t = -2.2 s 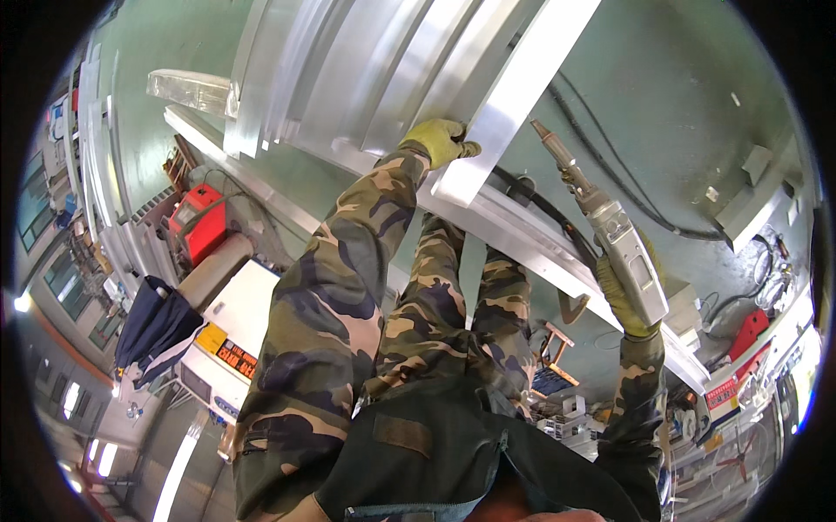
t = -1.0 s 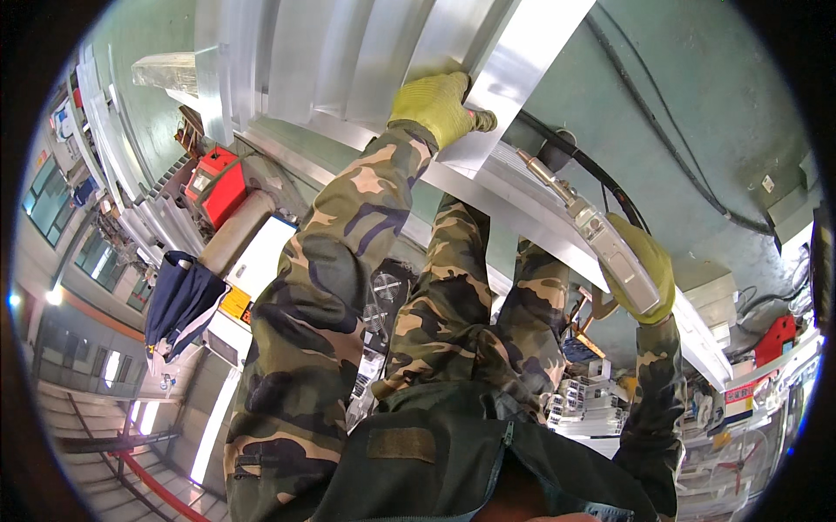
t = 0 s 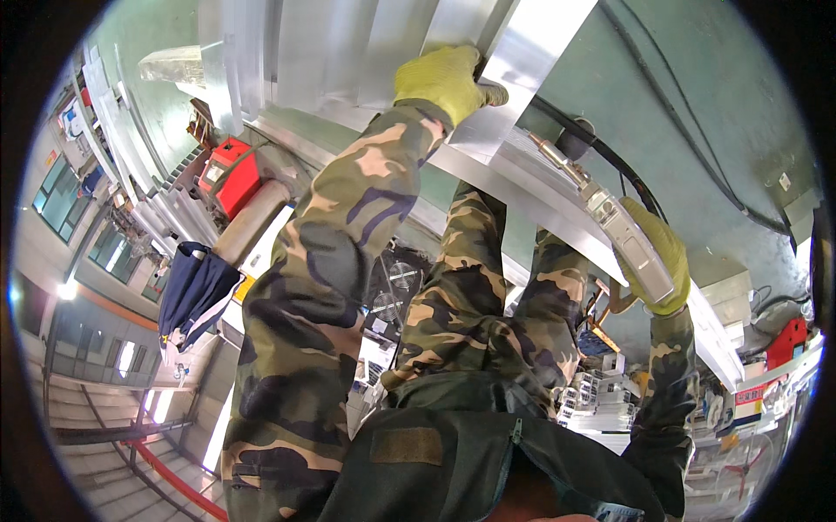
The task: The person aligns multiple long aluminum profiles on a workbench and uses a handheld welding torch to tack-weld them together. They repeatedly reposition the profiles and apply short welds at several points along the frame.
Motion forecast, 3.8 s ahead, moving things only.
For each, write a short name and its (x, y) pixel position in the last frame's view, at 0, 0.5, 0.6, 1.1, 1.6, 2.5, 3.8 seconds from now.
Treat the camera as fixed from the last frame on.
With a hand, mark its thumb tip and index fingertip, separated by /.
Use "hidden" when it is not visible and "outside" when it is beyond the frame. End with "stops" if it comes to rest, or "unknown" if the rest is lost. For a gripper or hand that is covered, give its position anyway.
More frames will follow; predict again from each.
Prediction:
handheld welding torch: (619, 232) (614, 227) (613, 227) (605, 212) (634, 209) (578, 186) (556, 169)
long aluminum profile: (529, 55) (522, 64) (522, 66) (514, 70) (515, 68) (514, 61) (509, 65)
right hand: (627, 247)/(631, 216) (622, 245)/(628, 213) (621, 246)/(628, 214) (620, 249)/(626, 215) (631, 239)/(636, 203) (585, 221)/(584, 177) (564, 206)/(561, 165)

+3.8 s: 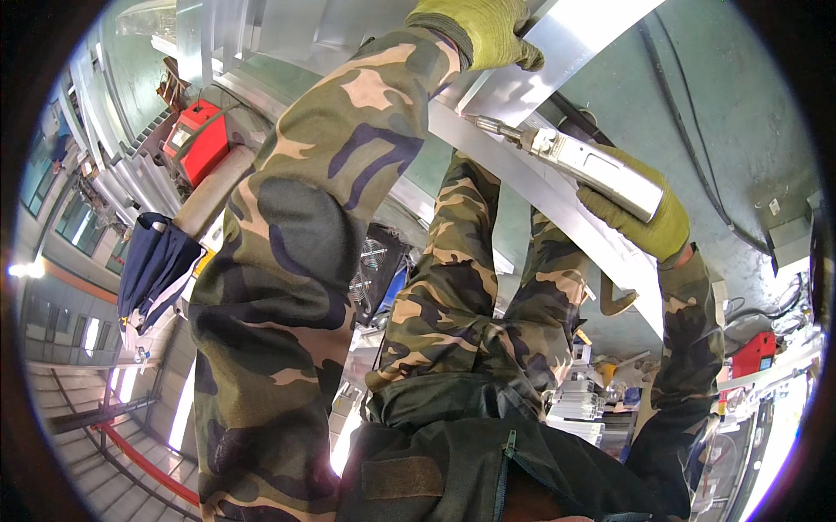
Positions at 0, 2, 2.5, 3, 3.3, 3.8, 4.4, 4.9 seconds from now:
handheld welding torch: (585, 164) (593, 179) (598, 187) (617, 215) (657, 262) (656, 356) (656, 449) (686, 441)
long aluminum profile: (562, 42) hidden hidden hidden (599, 16) hidden hidden hidden
right hand: (590, 207)/(588, 160) (593, 217)/(594, 168) (605, 218)/(603, 178) (627, 246)/(629, 205) (646, 281)/(665, 240) (617, 367)/(682, 323) (611, 448)/(694, 437) (635, 442)/(694, 435)

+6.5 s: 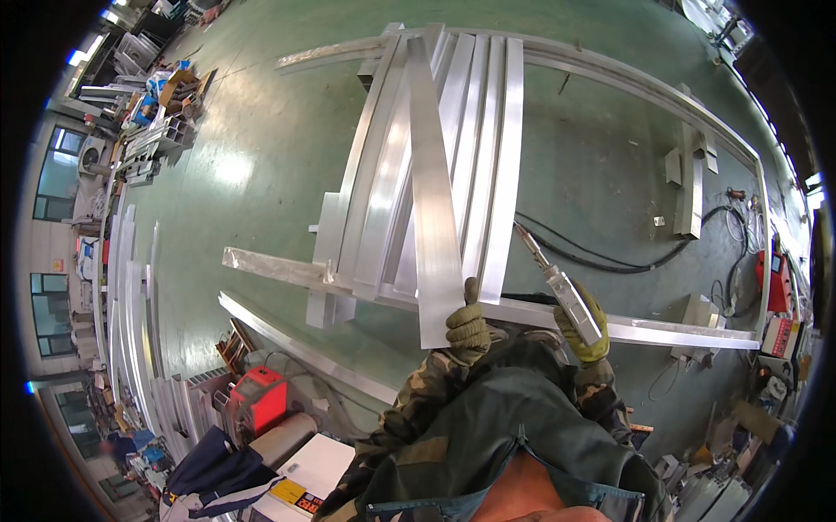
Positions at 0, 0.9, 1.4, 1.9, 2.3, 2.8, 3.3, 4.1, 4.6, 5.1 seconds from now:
handheld welding torch: (567, 296) (623, 256) (639, 245) (630, 246) (626, 247) (623, 244) (617, 246) (607, 253) (606, 259) (602, 271)
long aluminum profile: (432, 196) (494, 187) (537, 183) (525, 180) (530, 178) (530, 177) (531, 179) (528, 178) (522, 217) (516, 245)
left hand: (454, 291)/(480, 285) (495, 317)/(489, 335) (529, 303)/(515, 315) (518, 297)/(500, 314) (520, 294)/(502, 308) (521, 296)/(505, 311) (521, 297)/(507, 306) (519, 296)/(510, 306) (516, 295)/(502, 302) (509, 289)/(493, 293)
right hand: (556, 312)/(571, 283) (608, 277)/(617, 264) (630, 260)/(631, 253) (621, 263)/(624, 254) (616, 263)/(619, 255) (615, 261)/(618, 250) (608, 261)/(611, 250) (600, 264)/(603, 258) (601, 277)/(603, 266) (597, 284)/(595, 272)

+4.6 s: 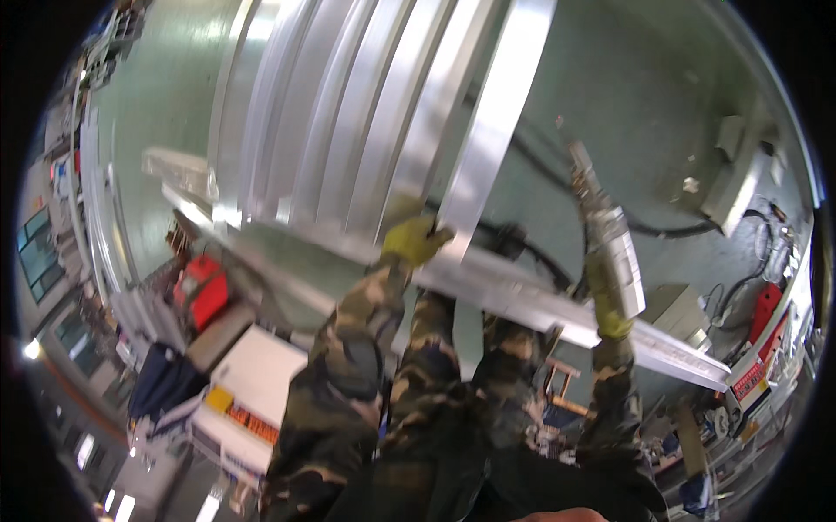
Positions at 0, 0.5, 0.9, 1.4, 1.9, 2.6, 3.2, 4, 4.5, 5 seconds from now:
handheld welding torch: (611, 245) (597, 260) (594, 256) (584, 247) (541, 258) (498, 258) (482, 257) (482, 254) (484, 254) (493, 259)
long aluminum profile: (496, 111) (470, 156) (462, 167) (455, 177) (450, 184) (455, 186) (453, 190) hidden hidden hidden
left hand: (454, 232)/(434, 234) (443, 223)/(421, 221) (440, 223)/(418, 210) (437, 225)/(415, 207) (437, 224)/(415, 211) (440, 226)/(418, 207) (438, 223)/(420, 207) unknown
right hand: (589, 272)/(601, 254) (579, 276)/(586, 253) (574, 278)/(587, 237) (573, 268)/(577, 240) (545, 279)/(539, 247) (509, 279)/(502, 252) (496, 280)/(487, 252) (490, 274)/(486, 248) (490, 276)/(483, 252) (500, 279)/(494, 252)

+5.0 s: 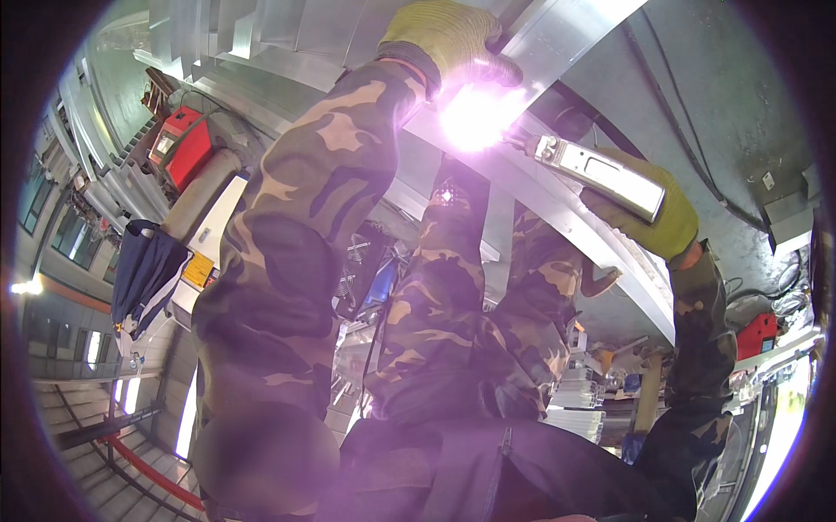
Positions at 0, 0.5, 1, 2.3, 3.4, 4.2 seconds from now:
handheld welding torch: (593, 170) (599, 185) (640, 261) (653, 482) (591, 521) (688, 470)
right hand: (596, 208)/(595, 159) (612, 231)/(611, 166) (625, 274)/(652, 224) (622, 485)/(644, 464) (554, 517)/(621, 518) (649, 471)/(678, 458)

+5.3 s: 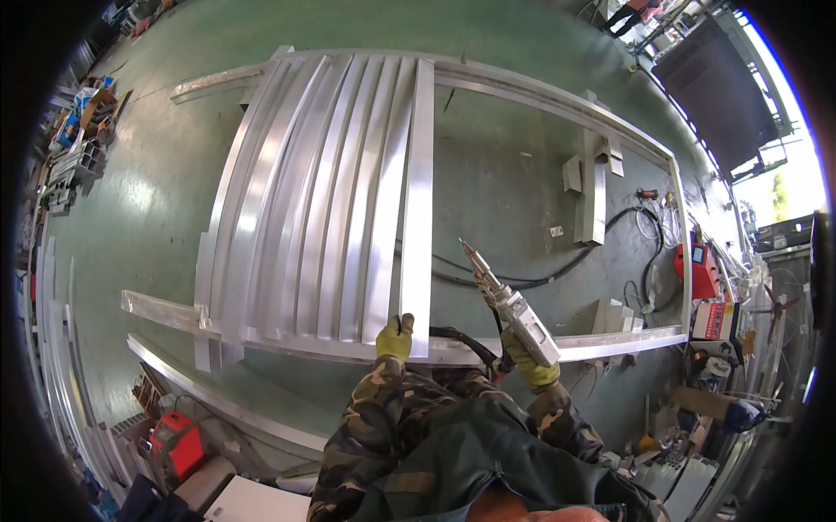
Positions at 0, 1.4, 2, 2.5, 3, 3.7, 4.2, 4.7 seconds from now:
handheld welding torch: (521, 320) (467, 328) (431, 389) (424, 417) (424, 422) (421, 414) stops
long aluminum profile: (418, 209) (395, 288) (390, 296) (392, 303) (390, 307) (401, 300) stops
left hand: (411, 315)/(403, 325) (383, 339)/(377, 337) (381, 335)/(369, 338) (383, 337)/(373, 336) (382, 337)/(372, 337) (388, 336)/(377, 333) (394, 332)/(385, 331) (395, 333)/(380, 336)
right hand: (504, 340)/(509, 327) (469, 338)/(465, 321) (441, 390)/(427, 380) (438, 413)/(422, 404) (442, 411)/(426, 400) (399, 357)/(402, 357) (408, 355)/(408, 356) (408, 354)/(406, 351)

